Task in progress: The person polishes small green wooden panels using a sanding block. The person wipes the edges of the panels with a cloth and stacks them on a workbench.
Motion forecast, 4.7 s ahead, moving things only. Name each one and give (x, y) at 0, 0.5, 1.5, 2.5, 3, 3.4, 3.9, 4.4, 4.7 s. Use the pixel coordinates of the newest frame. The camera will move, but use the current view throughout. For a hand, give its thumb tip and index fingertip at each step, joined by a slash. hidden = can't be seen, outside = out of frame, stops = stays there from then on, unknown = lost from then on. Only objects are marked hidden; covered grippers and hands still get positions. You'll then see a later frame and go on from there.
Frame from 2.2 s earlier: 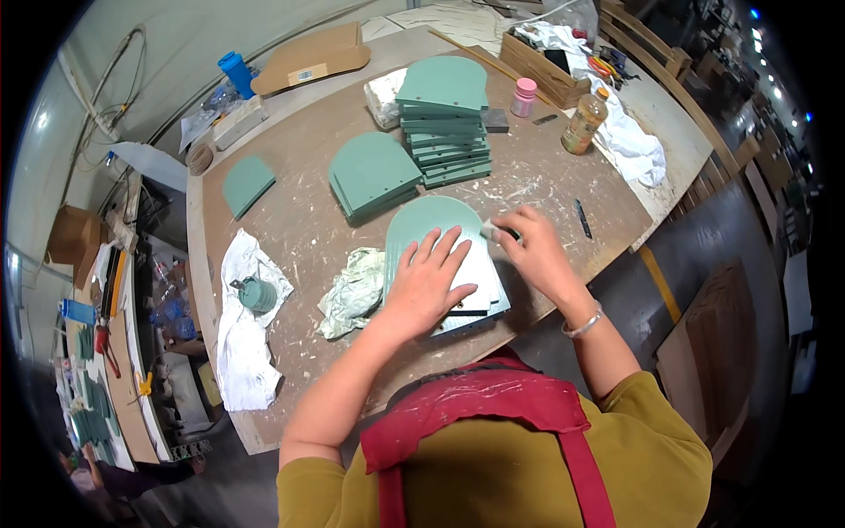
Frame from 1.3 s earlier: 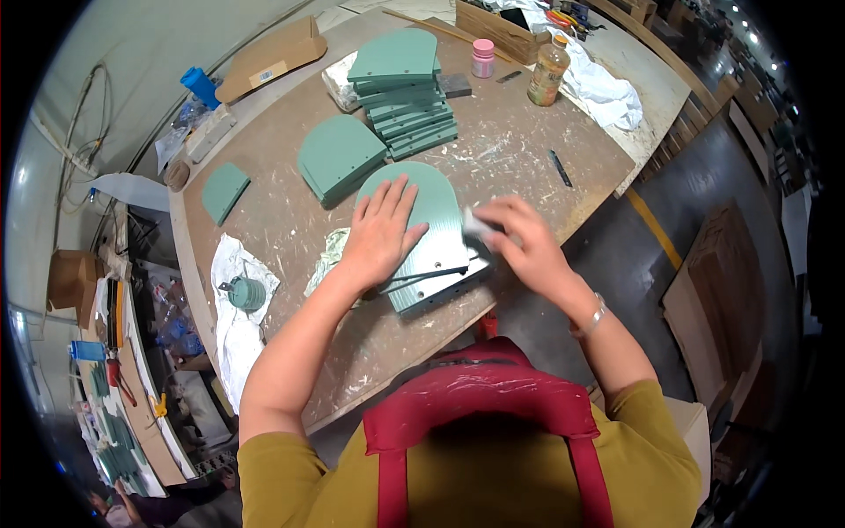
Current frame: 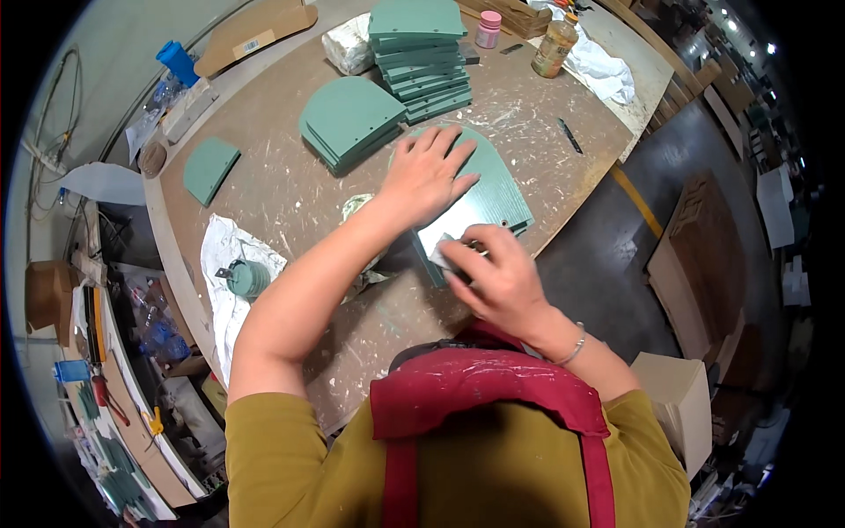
green arched wooden panel: (465, 191) (464, 198) (443, 191) (457, 174) (465, 189) (467, 196) (480, 182) (446, 193) (438, 195)
small sanding block: (450, 252) (449, 258) (482, 158) (442, 197) (401, 229) (398, 228) (407, 219) (519, 145) (524, 136)
crumpled green-stained cloth: (358, 222) (358, 222) (401, 191) (399, 121) (504, 134) (536, 167) (435, 106) (357, 257) (357, 257)
left hand: (470, 179)/(469, 143) (471, 179)/(466, 142) (406, 220)/(391, 197) (410, 110)/(398, 112) (487, 137)/(478, 131) (516, 167)/(514, 156) (413, 90)/(411, 80) (409, 247)/(387, 252) (392, 245)/(391, 258)
right hand: (456, 274)/(449, 249) (453, 276)/(448, 254) (491, 152)/(482, 140) (438, 201)/(431, 180) (405, 238)/(394, 216) (398, 235)/(388, 211) (407, 230)/(395, 207) (534, 143)/(514, 131) (537, 131)/(518, 124)

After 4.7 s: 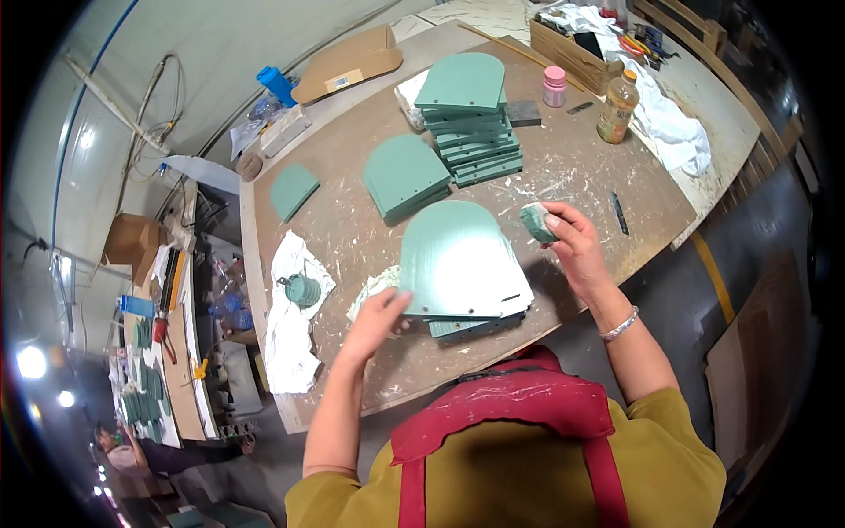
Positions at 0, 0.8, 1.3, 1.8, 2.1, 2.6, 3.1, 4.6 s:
green arched wooden panel: (459, 261) (466, 253) (474, 250) (469, 245) (471, 247) (472, 251) stops
small sanding block: (537, 222) (467, 210) (410, 255) (409, 269) (418, 252) (432, 224) (447, 195) (490, 177)
left hand: (407, 297)/(408, 307) (501, 323)/(487, 279) (510, 319)/(496, 276) (510, 319)/(492, 280) (509, 324)/(492, 283) (506, 325)/(493, 281) (487, 286)/(476, 251) (476, 278)/(469, 241)
right hand: (549, 219)/(536, 208) (470, 216)/(459, 203) (418, 256)/(410, 246) (417, 270)/(410, 261) (411, 273)/(415, 265) (426, 234)/(432, 230) (453, 196)/(455, 188) (490, 180)/(490, 172)

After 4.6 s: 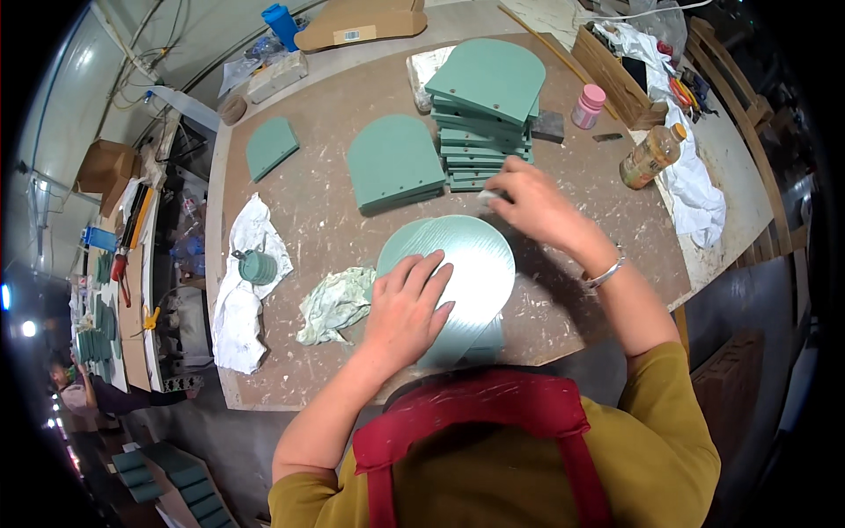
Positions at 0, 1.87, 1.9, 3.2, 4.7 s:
small sanding block: (491, 197) (514, 242) (518, 251) (522, 299) (486, 386)
left hand: (446, 309)/(447, 268) (439, 301)/(442, 264) (438, 302)/(441, 264) (452, 279)/(466, 242) (462, 298)/(486, 264)
right hand: (491, 201)/(492, 189) (525, 260)/(507, 234) (528, 268)/(512, 242) (519, 316)/(526, 288) (478, 393)/(496, 377)

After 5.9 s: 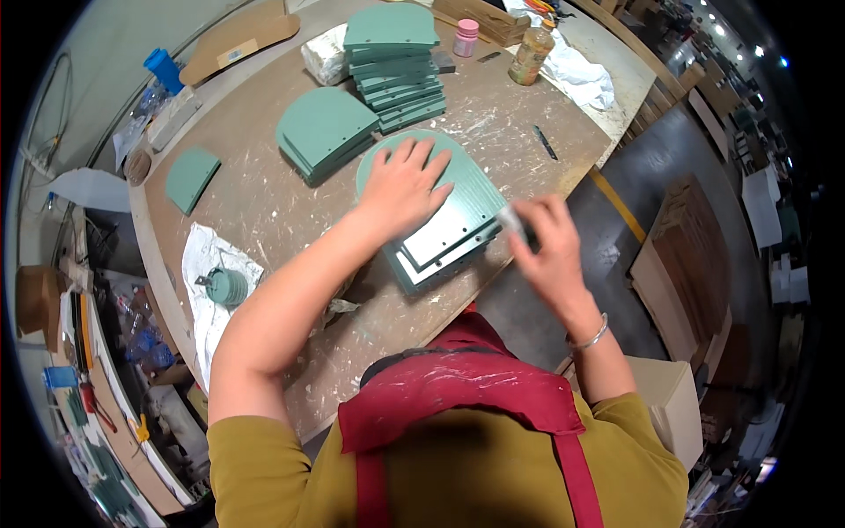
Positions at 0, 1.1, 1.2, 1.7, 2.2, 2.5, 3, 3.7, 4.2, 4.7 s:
green arched wooden panel: (438, 198) (421, 193) (419, 195) (425, 193) (432, 187) (433, 187) (435, 191) (439, 199) (447, 185) (424, 203)
small sanding block: (516, 226) (475, 219) (451, 189) (450, 178) (419, 204) (416, 208) (411, 211) (405, 215) (474, 133) (386, 118)
crumpled green-stained cloth: (341, 298) (333, 263) (341, 265) (366, 153) (399, 122) (426, 104) (460, 116) (518, 146) (390, 109) (408, 151)
left hand: (445, 189)/(444, 153) (330, 287)/(317, 260) (334, 292)/(322, 268) (360, 191)/(349, 155) (377, 136)/(365, 137) (397, 121)/(386, 121) (419, 129)/(409, 121) (483, 154)/(471, 145) (330, 134)/(336, 118) (344, 198)/(345, 172)
right hand: (513, 232)/(517, 208) (482, 228)/(470, 204) (461, 195)/(447, 178) (460, 176)/(442, 162) (415, 210)/(407, 191) (411, 214)/(406, 195) (406, 220)/(401, 200) (401, 224)/(399, 199) (483, 132)/(465, 123) (393, 102)/(379, 109)

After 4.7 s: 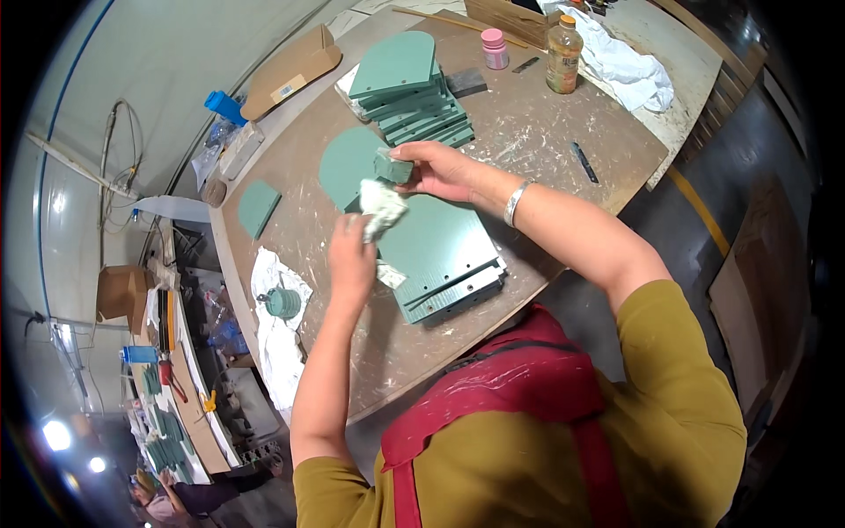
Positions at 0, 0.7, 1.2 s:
small sanding block: (392, 166) (386, 182) (392, 177)
crumpled green-stained cloth: (382, 215) (504, 294) (376, 326)
left hand: (366, 239)/(365, 217) (485, 305)/(488, 287) (372, 314)/(347, 310)
right hand: (395, 151)/(386, 158) (384, 169)/(378, 176) (392, 163)/(383, 171)

